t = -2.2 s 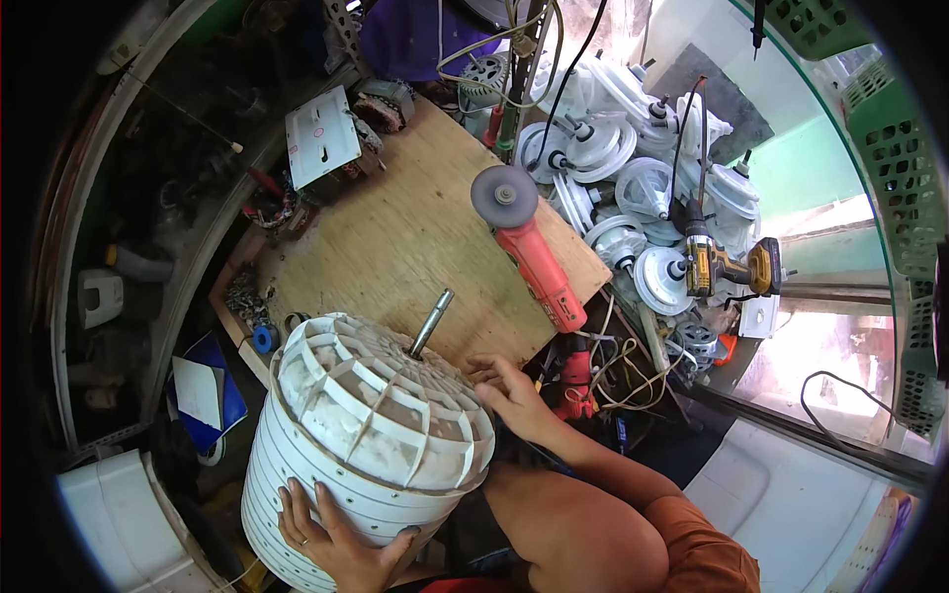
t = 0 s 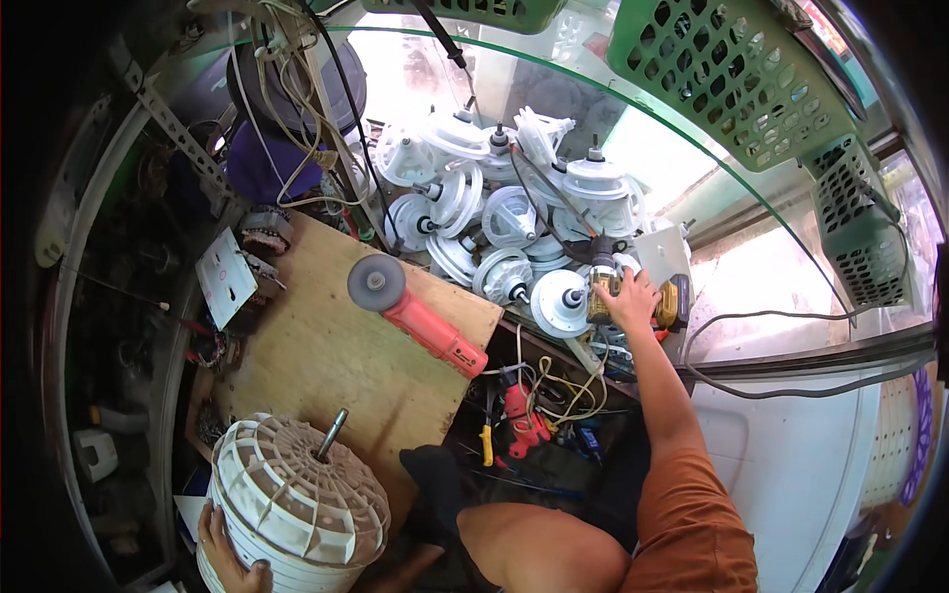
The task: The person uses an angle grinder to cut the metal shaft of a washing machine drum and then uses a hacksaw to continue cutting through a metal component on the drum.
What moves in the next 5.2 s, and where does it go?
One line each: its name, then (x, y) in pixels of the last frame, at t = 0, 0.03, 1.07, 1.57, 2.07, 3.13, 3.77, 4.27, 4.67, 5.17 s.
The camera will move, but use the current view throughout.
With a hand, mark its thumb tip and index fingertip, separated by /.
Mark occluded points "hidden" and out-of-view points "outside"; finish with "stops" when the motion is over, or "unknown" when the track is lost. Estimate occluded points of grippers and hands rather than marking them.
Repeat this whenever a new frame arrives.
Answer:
white washing machine drum with metal shaft: (294, 511) (295, 510) (294, 522) (279, 538) (279, 538) (290, 546) (290, 544) (277, 547) (264, 547) (329, 551)
hacksaw with black handle: (560, 208) (560, 208) (558, 171) (330, 376) (367, 411) (350, 464) (308, 434) (274, 451) (264, 458) (310, 460)
yellow and black cordless drill: (633, 299) (634, 303) (632, 330) stops
left hand: (268, 565)/(219, 510) (268, 565)/(219, 510) (267, 567)/(218, 515) (317, 461)/(310, 432) (409, 438)/(432, 433) (247, 451)/(238, 420) (273, 447)/(264, 452) (230, 447)/(227, 454) (206, 526)/(197, 514) (255, 553)/(234, 539)
right hand: (597, 291)/(629, 274) (601, 291)/(632, 273) (568, 221)/(573, 221) (398, 429)/(374, 397) (451, 495)/(442, 455) (420, 502)/(412, 475) (377, 471)/(349, 437) (326, 472)/(298, 443) (327, 466)/(293, 444) (357, 471)/(321, 449)

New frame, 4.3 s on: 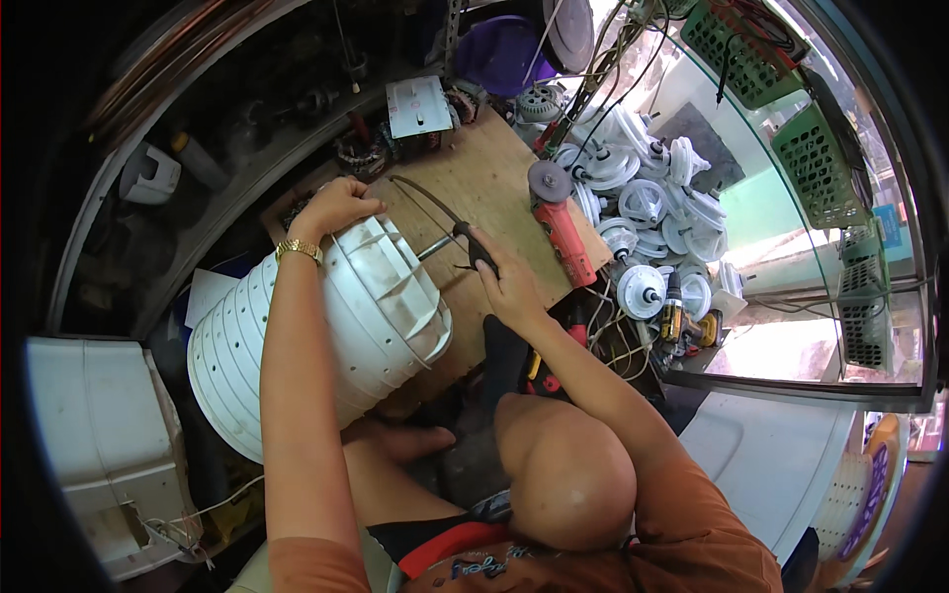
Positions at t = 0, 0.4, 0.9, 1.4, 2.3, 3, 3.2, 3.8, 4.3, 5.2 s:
white washing machine drum with metal shaft: (326, 334) (298, 334) (377, 364) (379, 362) (387, 351) (386, 348) (373, 354) (389, 348) (373, 353) (379, 349)
hacksaw with black handle: (449, 221) (422, 227) (479, 243) (474, 225) (504, 235) (506, 234) (540, 265) (492, 228) (511, 260) (530, 265)
left hand: (380, 207)/(364, 214) (279, 265)/(261, 260) (330, 308)/(295, 296) (433, 242)/(413, 237) (440, 248)/(440, 253) (444, 248)/(441, 255) (433, 251)/(430, 257) (444, 248)/(441, 253) (430, 248)/(427, 256) (435, 245)/(431, 252)
right hand: (479, 264)/(477, 226) (472, 265)/(462, 229) (508, 276)/(499, 239) (517, 268)/(511, 232) (549, 297)/(542, 259) (554, 298)/(548, 261) (584, 322)/(577, 283) (531, 286)/(527, 251) (560, 317)/(553, 282) (572, 322)/(569, 286)

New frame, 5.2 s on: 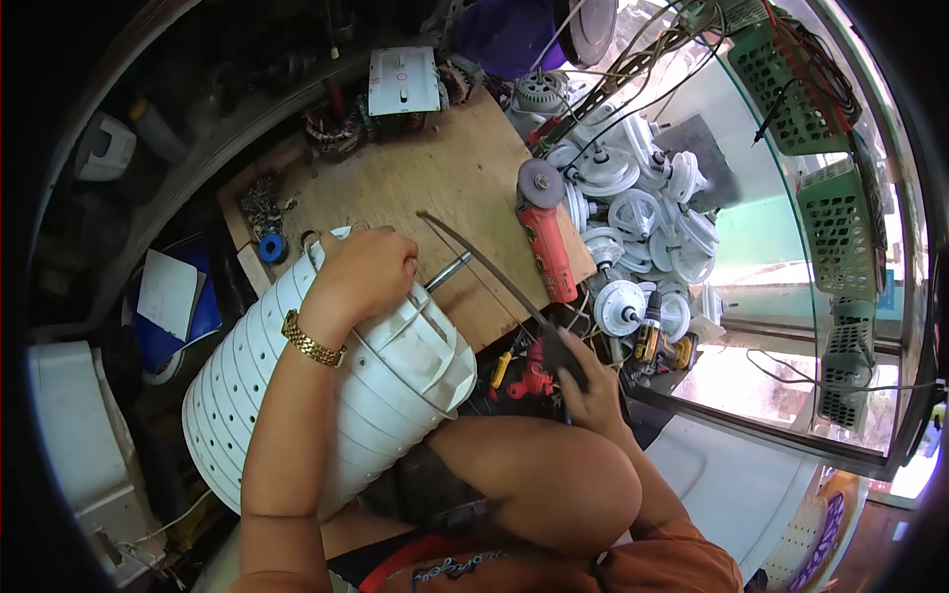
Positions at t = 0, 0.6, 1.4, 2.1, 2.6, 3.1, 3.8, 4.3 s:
hacksaw with black handle: (512, 294) (486, 280) (501, 293) (545, 304) (488, 250) (449, 217) (456, 227) (483, 241)
left hand: (402, 262)/(398, 267) (398, 270)/(392, 275) (398, 265)/(398, 268) (406, 258)/(404, 259) (406, 257)/(400, 258) (426, 267)/(415, 262) (416, 258)/(405, 260) (418, 269)/(413, 267)
right hand: (553, 364)/(554, 323) (540, 348)/(539, 305) (545, 358)/(549, 343) (601, 373)/(605, 358) (533, 305)/(537, 286) (484, 265)/(495, 250) (503, 277)/(510, 262) (520, 308)/(525, 298)

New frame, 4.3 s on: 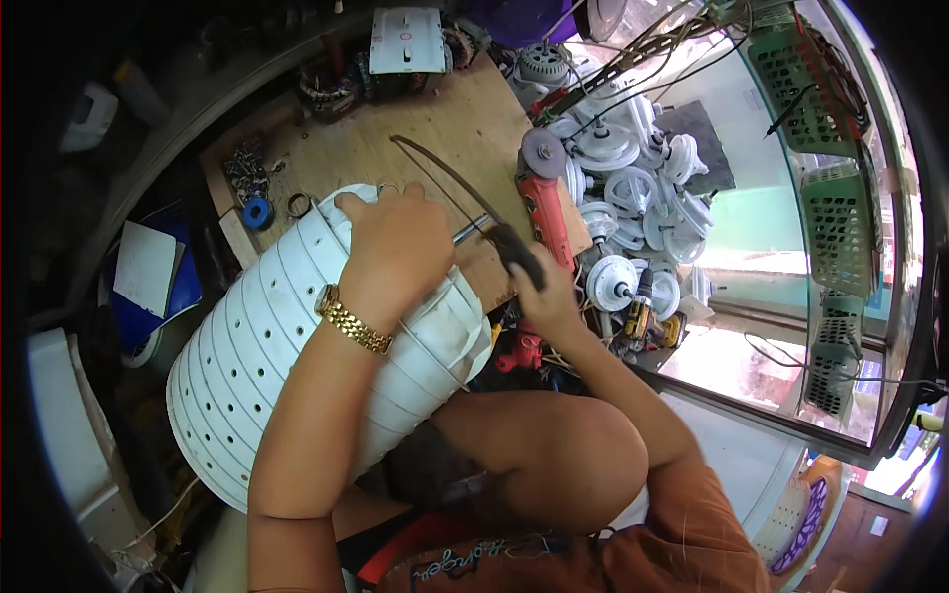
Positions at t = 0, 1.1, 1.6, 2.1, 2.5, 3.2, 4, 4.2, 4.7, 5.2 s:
white washing machine drum with metal shaft: (329, 348) (316, 358) (313, 351) (315, 350) (335, 341) (309, 353) (313, 355) (322, 356) (323, 363) (330, 366)
hacksaw with black handle: (477, 209) (538, 284) (540, 282) (511, 256) (461, 184) (465, 215) (532, 182) (492, 229) (487, 243) (517, 282)
left hand: (410, 238)/(403, 236) (401, 235)/(387, 241) (388, 223)/(375, 235) (392, 216)/(379, 226) (423, 220)/(409, 224) (395, 222)/(382, 230) (371, 209)/(364, 217) (376, 215)/(371, 224) (385, 223)/(380, 231) (397, 231)/(381, 231)
right hand: (517, 279)/(522, 269) (579, 354)/(576, 344) (594, 365)/(591, 351) (556, 325)/(555, 312) (486, 245)/(492, 234) (505, 281)/(506, 268) (564, 270)/(561, 267) (527, 308)/(527, 307) (525, 317)/(525, 310) (561, 359)/(559, 348)

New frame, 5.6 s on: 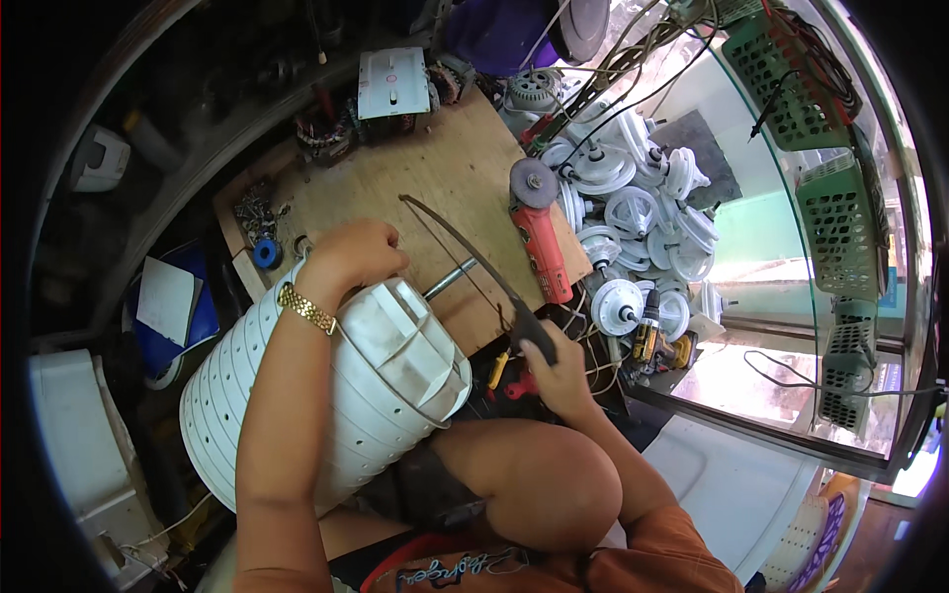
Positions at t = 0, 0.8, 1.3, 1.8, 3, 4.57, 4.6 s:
hacksaw with black handle: (489, 276) (478, 255) (480, 254) (521, 302) (466, 227) (491, 254) (477, 236)
left hand: (397, 263)/(388, 257) (396, 247)/(381, 249) (418, 272)/(397, 254) (395, 270)/(388, 261) (413, 265)/(404, 259) stops
right hand: (526, 346)/(528, 336) (509, 314)/(510, 313) (505, 312)/(510, 303) (561, 383)/(562, 371) (498, 285)/(507, 274) (532, 320)/(542, 302) (524, 309)/(535, 291)

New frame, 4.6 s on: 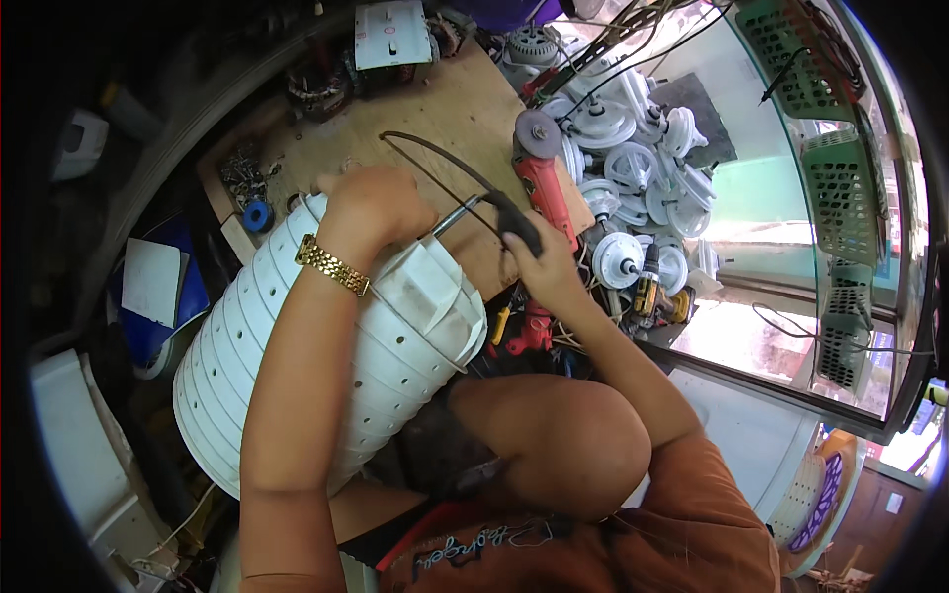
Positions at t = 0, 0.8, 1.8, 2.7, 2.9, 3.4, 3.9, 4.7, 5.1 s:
white washing machine drum with metal shaft: (332, 344) (319, 352) (327, 341) (331, 345) (331, 343) (331, 319) (343, 322) (327, 327) (324, 332)
hacksaw with black handle: (472, 185) (497, 219) (453, 176) (437, 164) (498, 137) (505, 166) (483, 188) (475, 214) (479, 211)
left hand: (408, 220)/(393, 215) (400, 223)/(385, 216) (406, 216)/(389, 211) (402, 228)/(384, 223) (400, 230)/(378, 222) (370, 202)/(369, 207) (365, 196)/(376, 210) (375, 205)/(361, 193) (393, 210)/(360, 194)
right hand: (525, 257)/(533, 239) (542, 278)/(542, 265) (484, 232)/(493, 215) (467, 218)/(476, 201) (530, 197)/(525, 191) (544, 250)/(541, 244) (516, 263)/(514, 252) (506, 291)/(508, 281) (511, 283)/(513, 276)

